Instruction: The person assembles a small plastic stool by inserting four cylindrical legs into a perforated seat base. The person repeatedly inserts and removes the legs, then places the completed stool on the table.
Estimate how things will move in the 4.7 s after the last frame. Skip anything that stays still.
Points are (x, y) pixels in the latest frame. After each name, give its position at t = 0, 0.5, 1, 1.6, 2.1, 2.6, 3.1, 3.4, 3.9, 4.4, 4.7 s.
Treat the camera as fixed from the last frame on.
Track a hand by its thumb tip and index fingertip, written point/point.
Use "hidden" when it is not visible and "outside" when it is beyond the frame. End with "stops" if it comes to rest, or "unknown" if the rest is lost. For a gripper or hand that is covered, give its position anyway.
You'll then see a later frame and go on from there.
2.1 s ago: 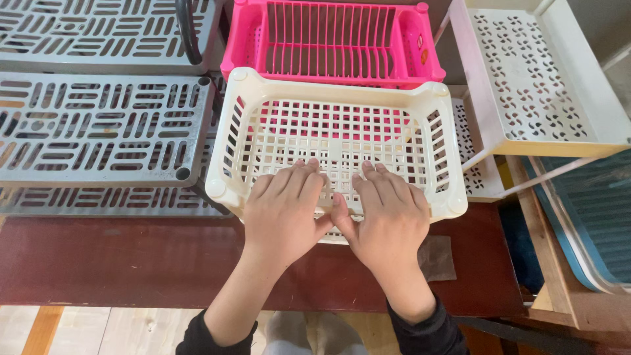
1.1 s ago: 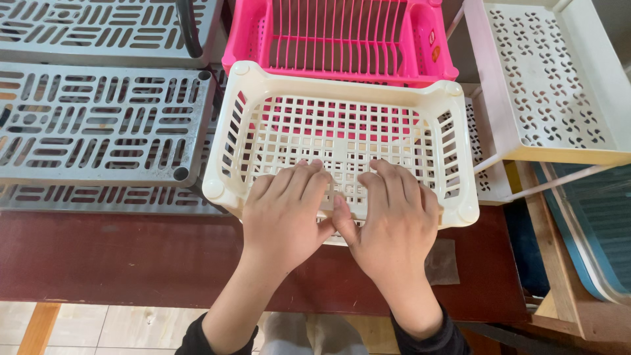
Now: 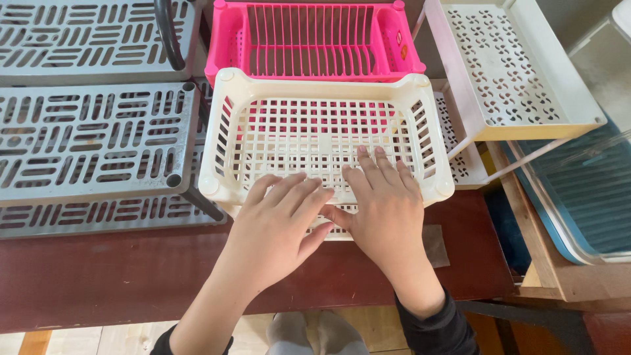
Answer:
cream perforated plastic tray: (325, 140) (325, 139) (327, 140) (326, 136) (327, 138) (324, 144) (340, 146) stops
left hand: (326, 224)/(327, 192) (219, 186)/(204, 165) (199, 191)/(238, 161) (195, 192)/(249, 180) (197, 185)/(240, 197) (238, 211)/(212, 189) (386, 212)/(372, 196) (386, 204)/(369, 198) (386, 202)/(369, 197) (378, 206)/(380, 180) (266, 165)/(270, 149)
right hand: (318, 201)/(350, 168) (317, 204)/(350, 169) (263, 221)/(272, 164) (285, 196)/(271, 165) (284, 201)/(270, 163) (424, 207)/(441, 191) (466, 190)/(427, 167) (469, 187)/(423, 182) (475, 187)/(412, 169) (478, 188)/(423, 168) (500, 153)/(446, 134)

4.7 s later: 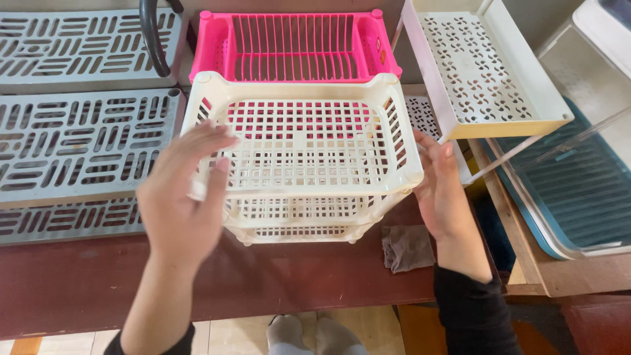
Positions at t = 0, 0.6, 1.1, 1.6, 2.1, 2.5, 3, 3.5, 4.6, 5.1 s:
cream perforated plastic tray: (299, 139) (301, 134) (300, 136) (301, 137) (296, 137) (304, 133) (304, 133) (304, 133) (310, 123) (429, 183)
gray-brown cloth: (407, 248) (407, 248) (407, 248) (407, 248) (382, 262) (271, 268) (249, 263) (209, 255) (206, 261) (206, 261)
left hand: (223, 161)/(227, 146) (195, 91)/(209, 79) (193, 95)/(205, 72) (176, 123)/(189, 107) (175, 145)/(199, 120) (147, 169)/(182, 150) (258, 289)/(262, 272) (214, 261)/(206, 265) (178, 152)/(201, 126) (353, 246)/(335, 185)
right hand: (453, 147)/(411, 133) (390, 111)/(380, 97) (392, 120)/(382, 93) (441, 155)/(425, 153) (360, 280)/(362, 261) (271, 292)/(266, 280) (285, 236)/(284, 229) (294, 237)/(296, 226) (449, 155)/(435, 146) (547, 221)/(539, 203)

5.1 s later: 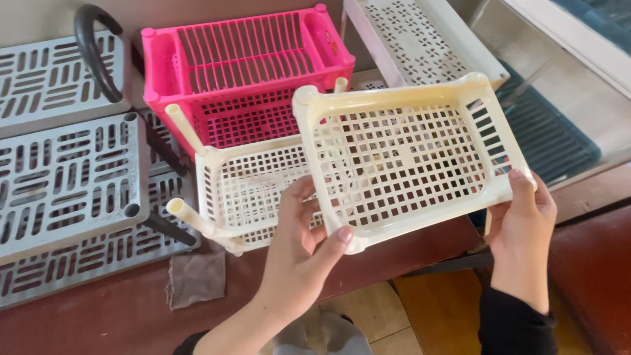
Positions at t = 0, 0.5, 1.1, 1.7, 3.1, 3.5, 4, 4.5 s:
cream perforated plastic tray: (407, 158) (450, 196) (415, 223) (422, 224) (418, 218) stops
left hand: (349, 229)/(321, 176) (439, 249)/(424, 201) (380, 253)/(367, 233) (371, 250)/(364, 238) (361, 207)/(351, 202) (354, 210)/(349, 202) (358, 209)/(350, 201) (361, 203)/(351, 201)
right hand: (516, 173)/(506, 159) (476, 219)/(473, 213) (463, 243)/(477, 223) (431, 229)/(446, 204) (348, 186)/(364, 196) (348, 185)/(356, 183) (345, 182)/(361, 193) (350, 190)/(363, 193)

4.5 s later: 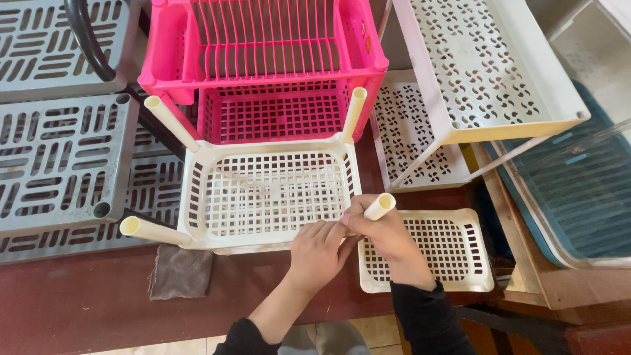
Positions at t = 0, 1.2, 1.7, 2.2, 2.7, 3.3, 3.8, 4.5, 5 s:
cream cylindrical plastic leg: (373, 212) (375, 217) (418, 212) (378, 240) (390, 240) stops
cream cylindrical plastic leg: (157, 233) (157, 233) (157, 233) (157, 233) (160, 218) (172, 225) (163, 225) (161, 226) (156, 223)
left hand: (357, 235)/(345, 231) (349, 241)/(347, 224) (350, 246)/(350, 219) (246, 250)/(217, 244) (181, 222)/(172, 200) (202, 220)/(180, 240) (183, 204)/(184, 232) stops
right hand: (346, 220)/(360, 226) (354, 204)/(364, 224) (408, 222)/(409, 207) (375, 250)/(384, 235) (284, 233)/(298, 201) (264, 239)/(235, 202) (261, 237)/(229, 198) (264, 233)/(229, 200) (264, 231)/(229, 199)

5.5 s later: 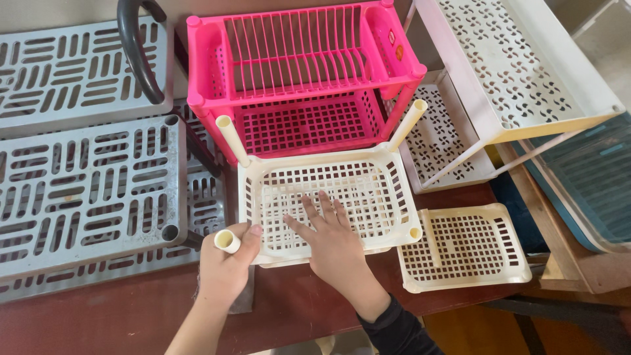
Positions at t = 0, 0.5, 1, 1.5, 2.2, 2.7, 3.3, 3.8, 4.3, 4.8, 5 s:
cream cylindrical plastic leg: (232, 244) (252, 243) (316, 227) (458, 237) (434, 256) (427, 256) stops
cream cylindrical plastic leg: (406, 125) (406, 125) (406, 125) (406, 125) (406, 125) (406, 125) (414, 121) (414, 123) (415, 123) (417, 119) (419, 119)
left hand: (256, 229)/(249, 255) (278, 238)/(253, 259) (325, 244)/(314, 225) (420, 268)/(418, 241) (412, 268)/(421, 245) (397, 261)/(398, 233) (338, 267)/(341, 223) (334, 258)/(340, 222) stops
right hand: (319, 246)/(286, 216) (315, 249)/(288, 216) (339, 268)/(331, 222) (449, 248)/(447, 233) (423, 268)/(431, 255) (435, 203)/(436, 190) (383, 145)/(399, 139) (390, 139)/(398, 137) (392, 145)/(396, 133) (394, 138)/(405, 131) (395, 135)/(408, 129)

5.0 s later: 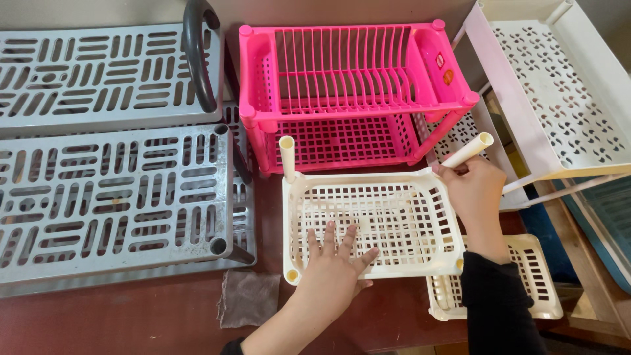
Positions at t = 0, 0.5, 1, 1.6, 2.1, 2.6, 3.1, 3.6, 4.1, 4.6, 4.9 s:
cream cylindrical plastic leg: (464, 154) (468, 156) (464, 154) (468, 152) (464, 155) (468, 152) (468, 152) (483, 147) (515, 229) (446, 284) (462, 294)
left hand: (366, 283)/(374, 248) (366, 286)/(377, 250) (369, 284)/(376, 247) (368, 285)/(377, 250) (369, 286)/(377, 249) (370, 286)/(378, 249) (370, 285)/(377, 248) (370, 283)/(377, 246) (377, 293)/(372, 250) (371, 275)/(361, 259) (369, 272)/(368, 258)
right hand: (436, 166)/(448, 161) (440, 140)/(449, 155) (436, 151)/(466, 149) (437, 149)/(451, 158) (442, 142)/(461, 147) (438, 145)/(452, 148) (443, 140)/(442, 148) (467, 135)/(467, 146) (497, 236)/(501, 220) (437, 291)/(447, 272) (496, 250)/(489, 249)

